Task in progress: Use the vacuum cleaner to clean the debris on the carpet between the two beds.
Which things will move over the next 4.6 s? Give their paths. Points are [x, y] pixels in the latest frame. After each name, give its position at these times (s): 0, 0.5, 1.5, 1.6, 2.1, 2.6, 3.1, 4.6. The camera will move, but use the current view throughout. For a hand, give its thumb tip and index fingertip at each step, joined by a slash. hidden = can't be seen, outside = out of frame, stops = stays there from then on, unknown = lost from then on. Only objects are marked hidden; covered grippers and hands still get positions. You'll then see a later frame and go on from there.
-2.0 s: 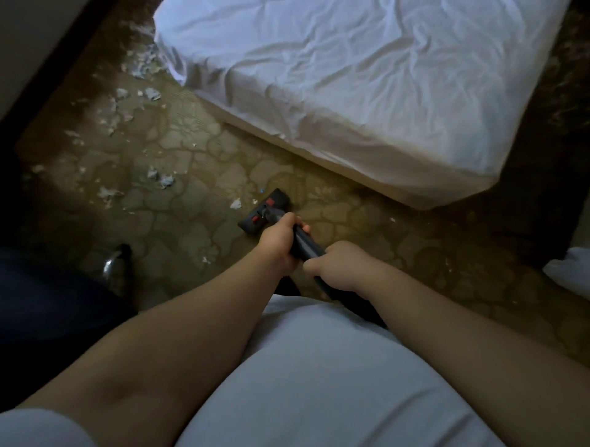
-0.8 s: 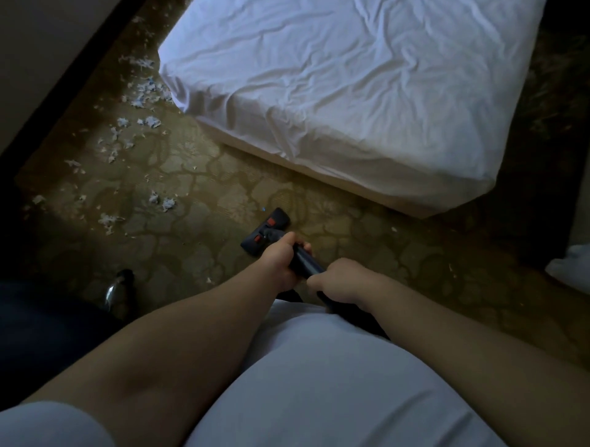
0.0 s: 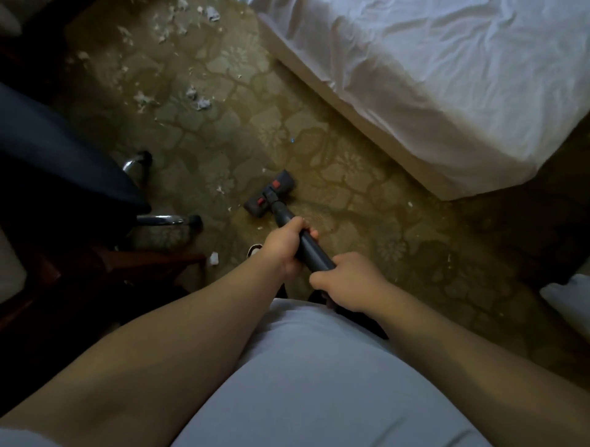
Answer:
black vacuum cleaner wand with floor nozzle: [308, 247] [212, 220] [402, 290] [419, 294] [385, 256] [268, 161] [257, 138] [269, 212]
left hand: [311, 227]/[309, 229] [219, 202]/[218, 204] [402, 265]/[402, 268] [417, 272]/[417, 273] [387, 234]/[385, 234] [277, 146]/[273, 147] [268, 127]/[265, 129] [266, 190]/[265, 194]
right hand: [311, 282]/[319, 281] [210, 245]/[223, 246] [417, 327]/[418, 326] [433, 337]/[430, 334] [392, 290]/[395, 289] [263, 177]/[274, 185] [246, 149]/[258, 162] [274, 238]/[287, 238]

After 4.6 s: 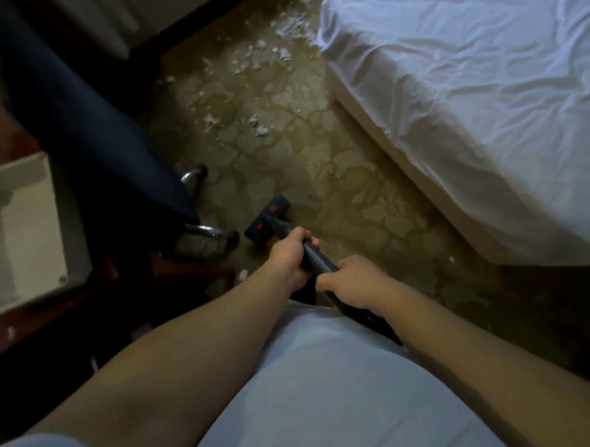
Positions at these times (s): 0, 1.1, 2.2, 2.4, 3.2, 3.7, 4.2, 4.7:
black vacuum cleaner wand with floor nozzle: [313, 257] [253, 369] outside outside outside outside outside outside
left hand: [312, 234]/[311, 237] [255, 339]/[258, 339] outside outside outside outside outside outside
right hand: [315, 286]/[326, 287] [256, 409]/[271, 405] outside outside outside outside outside outside

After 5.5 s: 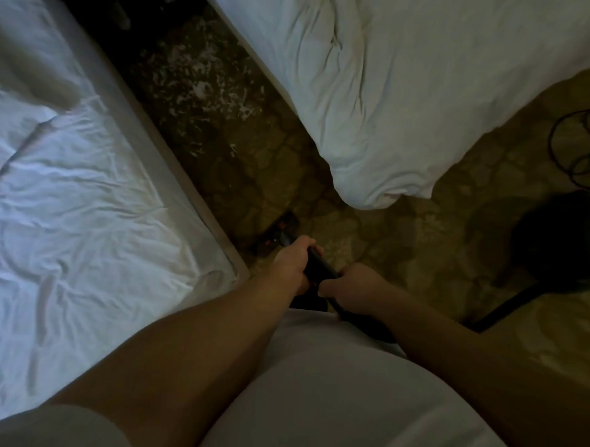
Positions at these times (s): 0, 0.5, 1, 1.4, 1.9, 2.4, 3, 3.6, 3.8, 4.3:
black vacuum cleaner wand with floor nozzle: [316, 266] [476, 358] [467, 350] [334, 254] [208, 139] [175, 45] outside outside outside outside
left hand: [317, 245]/[317, 252] [465, 322]/[472, 333] [460, 315]/[461, 323] [336, 226]/[336, 234] [214, 121]/[218, 131] [181, 32]/[184, 40] outside outside outside outside
right hand: [318, 290]/[332, 295] [491, 401]/[499, 406] [484, 393]/[486, 396] [343, 283]/[353, 294] [195, 156]/[202, 166] [161, 52]/[165, 60] outside outside outside outside

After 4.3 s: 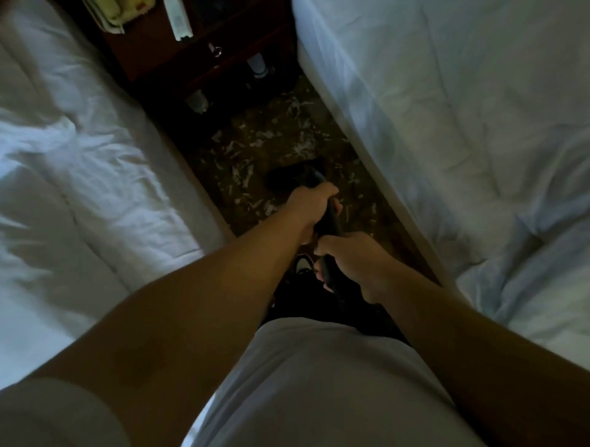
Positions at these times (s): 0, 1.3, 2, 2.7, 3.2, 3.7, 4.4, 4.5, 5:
black vacuum cleaner wand with floor nozzle: [325, 221] [439, 278] [332, 116] [303, 121] [272, 168] [327, 232] [457, 348] [465, 350] [369, 231]
left hand: [335, 190]/[332, 199] [446, 248]/[437, 253] [337, 91]/[330, 103] [303, 99]/[300, 110] [267, 147]/[266, 157] [317, 207]/[320, 217] [437, 309]/[434, 314] [446, 310]/[444, 317] [369, 200]/[365, 207]
right hand: [314, 254]/[316, 258] [435, 312]/[431, 315] [325, 134]/[326, 143] [300, 140]/[301, 149] [274, 187]/[277, 190] [337, 260]/[341, 263] [477, 392]/[479, 394] [484, 393]/[487, 397] [364, 260]/[366, 265]

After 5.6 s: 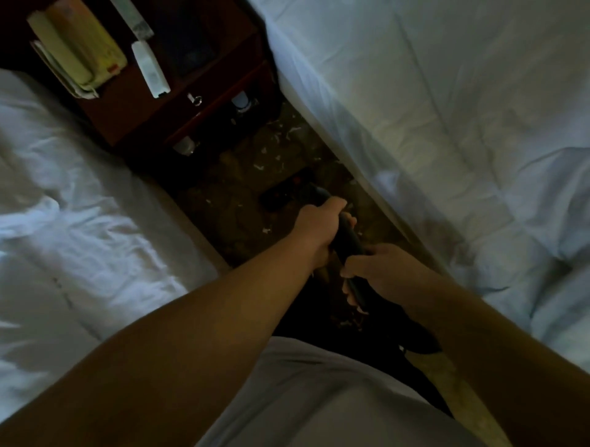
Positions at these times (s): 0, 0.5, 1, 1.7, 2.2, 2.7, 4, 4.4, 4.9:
black vacuum cleaner wand with floor nozzle: [345, 241] [318, 180] [347, 200] [527, 414] [430, 338] [301, 197] [483, 419] outside [400, 438]
left hand: [344, 205]/[338, 212] [320, 150]/[318, 157] [351, 169]/[344, 174] [526, 367]/[510, 367] [428, 295]/[407, 293] [299, 168]/[295, 175] [457, 377]/[450, 380] [492, 413]/[488, 416] [375, 393]/[378, 399]
right hand: [340, 271]/[345, 282] [309, 208]/[311, 211] [339, 227]/[339, 231] outside [436, 382]/[436, 386] [298, 225]/[300, 228] outside outside outside

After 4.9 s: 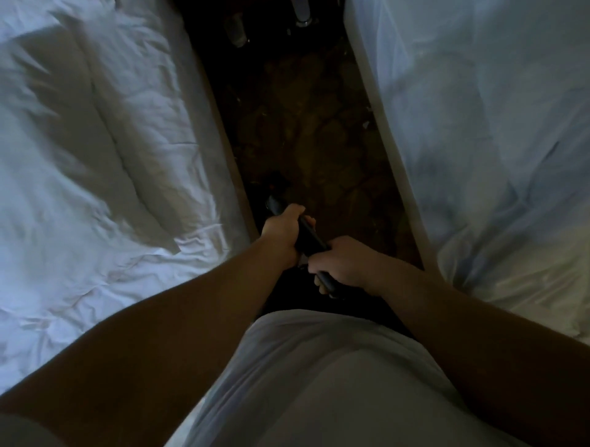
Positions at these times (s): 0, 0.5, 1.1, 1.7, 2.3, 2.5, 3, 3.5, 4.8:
black vacuum cleaner wand with floor nozzle: [308, 239] [303, 239] [417, 396] outside [430, 426] [392, 405] [330, 378] outside [492, 416]
left hand: [305, 211]/[305, 218] [301, 210]/[299, 216] [409, 354]/[403, 355] [466, 406]/[466, 412] [418, 382]/[420, 390] [383, 365]/[383, 370] [327, 341]/[326, 344] [414, 409]/[410, 409] [497, 379]/[484, 372]
right hand: [310, 268]/[315, 279] [303, 270]/[308, 278] [431, 444]/outside outside outside outside [335, 423]/[336, 422] outside outside

